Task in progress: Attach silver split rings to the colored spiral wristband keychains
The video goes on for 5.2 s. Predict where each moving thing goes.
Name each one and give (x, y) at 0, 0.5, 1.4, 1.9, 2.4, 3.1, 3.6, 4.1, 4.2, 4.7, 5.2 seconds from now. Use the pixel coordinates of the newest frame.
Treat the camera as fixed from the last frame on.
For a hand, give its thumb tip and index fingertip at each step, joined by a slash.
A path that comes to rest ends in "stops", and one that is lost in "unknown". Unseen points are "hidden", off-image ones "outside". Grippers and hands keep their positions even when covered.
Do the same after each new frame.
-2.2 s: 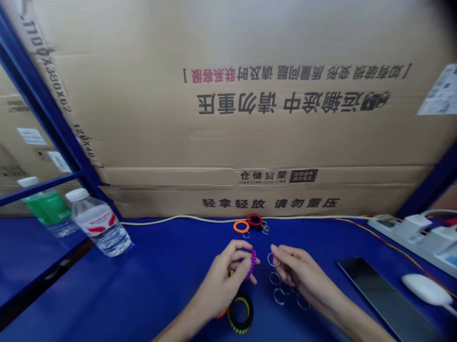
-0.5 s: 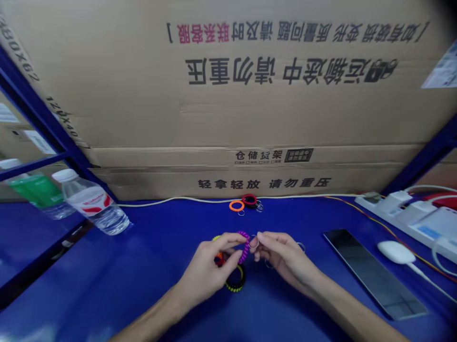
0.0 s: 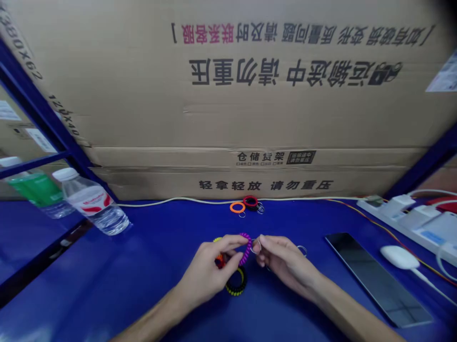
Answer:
purple spiral wristband: (245, 249) (245, 247) (241, 245) (240, 240) (239, 206) stops
red spiral wristband: (221, 259) (221, 259) (221, 259) (221, 259) (221, 259) (217, 262) (229, 241) (240, 242) (241, 242) (238, 238) (246, 249)
silver split ring: (256, 246) (256, 246) (256, 247) (254, 238) (243, 214) stops
silver split ring: (268, 251) (268, 251) (268, 251) (268, 251) (268, 251) (268, 251) (267, 251) (263, 241) (261, 241) (260, 236) (259, 251)
left hand: (243, 255)/(250, 242) (245, 259)/(250, 243) (243, 260)/(251, 240) (242, 255)/(249, 242) (239, 211)/(243, 209) (217, 269)/(218, 265) (228, 251)/(229, 251) (246, 254)/(246, 241) (244, 251)/(247, 242) (239, 244)/(245, 239) (246, 259)/(249, 248)
right hand: (260, 240)/(255, 251) (260, 240)/(255, 253) (260, 240)/(258, 252) (260, 237)/(256, 243) (258, 239)/(255, 246) (275, 230)/(274, 236) (262, 251)/(269, 249) (259, 241)/(267, 245) (261, 238)/(264, 246) (264, 231)/(259, 244) (259, 234)/(260, 257)

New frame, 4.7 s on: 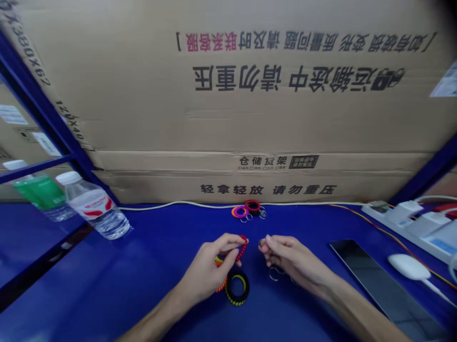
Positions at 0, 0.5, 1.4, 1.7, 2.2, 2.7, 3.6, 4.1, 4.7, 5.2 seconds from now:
red spiral wristband: (241, 247) (250, 259) (252, 262) (249, 259) (252, 262) (250, 259) (240, 217) (242, 209) stops
yellow spiral wristband: (220, 258) (220, 258) (220, 258) (220, 258) (220, 258) (220, 258) (220, 258) (220, 258) (219, 238) (231, 233)
silver split ring: (264, 243) (263, 259) (260, 252) (257, 250) (262, 259) (258, 254) (248, 224) (251, 217) stops
left hand: (241, 252)/(247, 245) (249, 267)/(252, 256) (250, 269)/(256, 257) (247, 266)/(254, 255) (247, 269)/(255, 256) (247, 267)/(253, 253) (236, 225)/(244, 215) (240, 218)/(242, 217) (221, 244)/(219, 246) (230, 241)/(229, 237)
right hand: (267, 238)/(262, 251) (263, 241)/(263, 266) (261, 244)/(261, 259) (260, 250)/(260, 256) (261, 247)/(259, 266) (262, 252)/(261, 261) (259, 246)/(258, 255) (268, 237)/(265, 243) (280, 275)/(279, 262) (273, 279)/(275, 274)

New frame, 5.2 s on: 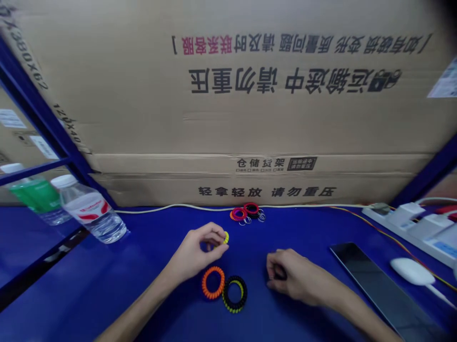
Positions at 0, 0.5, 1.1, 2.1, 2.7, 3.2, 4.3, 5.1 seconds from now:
yellow spiral wristband: (224, 237) (234, 254) (241, 262) (245, 265) (246, 265) (243, 262) (245, 263) (247, 266)
silver split ring: (275, 274) (261, 252) (257, 256) (252, 259) (254, 257) stops
left hand: (227, 246)/(225, 240) (236, 253)/(238, 246) (242, 264)/(243, 254) (244, 270)/(249, 256) (245, 270)/(249, 252) (243, 267)/(245, 247) (242, 272)/(248, 246) (244, 274)/(249, 248)
right hand: (272, 285)/(274, 279) (260, 243)/(261, 261) (257, 246)/(260, 262) (254, 254)/(254, 264) (253, 266)/(257, 261) (254, 257)/(253, 263) (257, 252)/(252, 261) (257, 255)/(257, 263)

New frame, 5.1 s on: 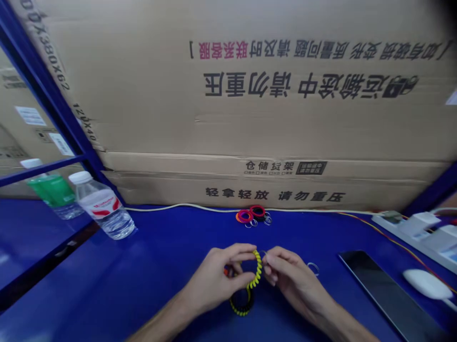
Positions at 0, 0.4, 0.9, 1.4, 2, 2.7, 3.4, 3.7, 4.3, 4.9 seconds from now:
yellow spiral wristband: (256, 269) (254, 264) (247, 242) (247, 215) stops
orange spiral wristband: (227, 273) (227, 273) (227, 273) (227, 273) (222, 284) (235, 251) (242, 263) (246, 266) (250, 271) (251, 273)
silver split ring: (264, 258) (262, 253) (259, 244) (255, 221) stops
silver split ring: hidden hidden hidden (291, 279) (288, 279) (273, 268) (265, 258) (263, 253) (258, 263) (258, 262)
left hand: (253, 276)/(258, 250) (253, 270)/(256, 246) (248, 249)/(253, 244) (251, 222)/(253, 217) (221, 312)/(220, 296) (243, 261)/(238, 248) (245, 265)/(242, 255) (246, 271)/(247, 259) (249, 278)/(254, 265) (250, 278)/(253, 265)
right hand: (267, 258)/(267, 266) (263, 259)/(262, 260) (269, 247)/(265, 254) (270, 249)/(267, 257) (288, 280)/(289, 271) (267, 273)/(276, 274) (266, 252)/(266, 264) (266, 256)/(268, 260) (262, 263)/(263, 272) (258, 273)/(263, 270)

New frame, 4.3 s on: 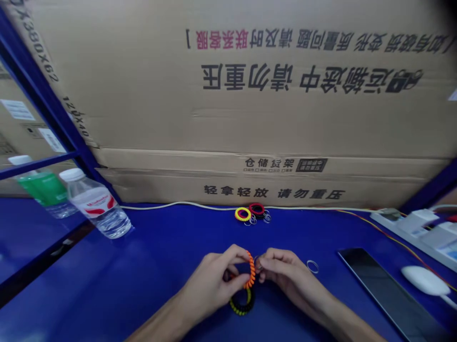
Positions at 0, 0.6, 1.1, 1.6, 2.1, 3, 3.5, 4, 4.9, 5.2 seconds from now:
orange spiral wristband: (250, 271) (250, 272) (250, 273) (250, 271) (250, 269) (250, 268) (251, 266) (243, 257) (244, 209) (244, 209)
blue spiral wristband: (218, 290) (218, 290) (218, 290) (218, 290) (218, 290) (218, 290) (218, 290) (218, 290) (218, 290) (216, 281)
silver split ring: (258, 262) (258, 262) (259, 261) (259, 264) (258, 265) (260, 266) (259, 262) (257, 253) (254, 217) (254, 217)
left hand: (248, 278)/(253, 264) (250, 278)/(253, 264) (250, 278)/(251, 263) (249, 278)/(252, 262) (247, 278)/(253, 261) (249, 280)/(256, 261) (248, 279)/(253, 259) (245, 268)/(251, 259) (237, 260)/(228, 267) (222, 303)/(224, 283)
right hand: (261, 263)/(263, 271) (258, 273)/(262, 269) (259, 267)/(261, 273) (262, 260)/(259, 271) (263, 258)/(258, 271) (263, 256)/(260, 273) (264, 260)/(262, 271) (263, 256)/(262, 266) (284, 246)/(283, 256) (292, 262)/(296, 266)

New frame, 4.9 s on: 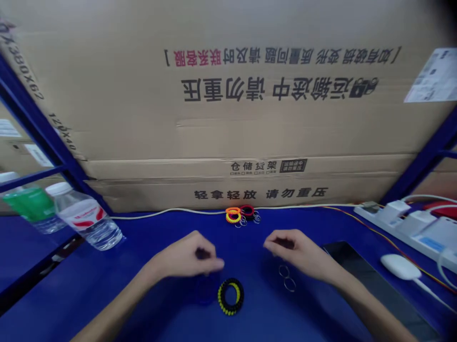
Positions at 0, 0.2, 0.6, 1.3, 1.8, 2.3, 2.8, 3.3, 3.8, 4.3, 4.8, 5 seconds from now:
blue spiral wristband: (205, 291) (203, 283) (207, 268) (222, 258) (231, 267) (235, 271) (234, 269) (235, 270) stops
silver split ring: (284, 272) (284, 272) (279, 269) (257, 251) (244, 257) (241, 265) (241, 264) (243, 264) (245, 270) (243, 267) (245, 260) (245, 267)
left hand: (222, 262)/(215, 269) (209, 304)/(212, 285) (216, 274)/(217, 273) (224, 254)/(227, 250) (230, 269)/(233, 259) (231, 274)/(239, 263) (231, 272)/(238, 259) (232, 275)/(237, 258) (231, 277)/(239, 261) (232, 279)/(239, 258) (232, 276)/(236, 255) (232, 279)/(240, 258)
right hand: (267, 244)/(267, 254) (277, 259)/(281, 263) (281, 271)/(283, 267) (254, 242)/(261, 258) (247, 255)/(248, 265) (245, 257)/(243, 270) (245, 259)/(241, 267) (248, 252)/(242, 266) (246, 257)/(243, 275) (247, 257)/(245, 270) (245, 262)/(242, 270) (246, 259)/(243, 272)

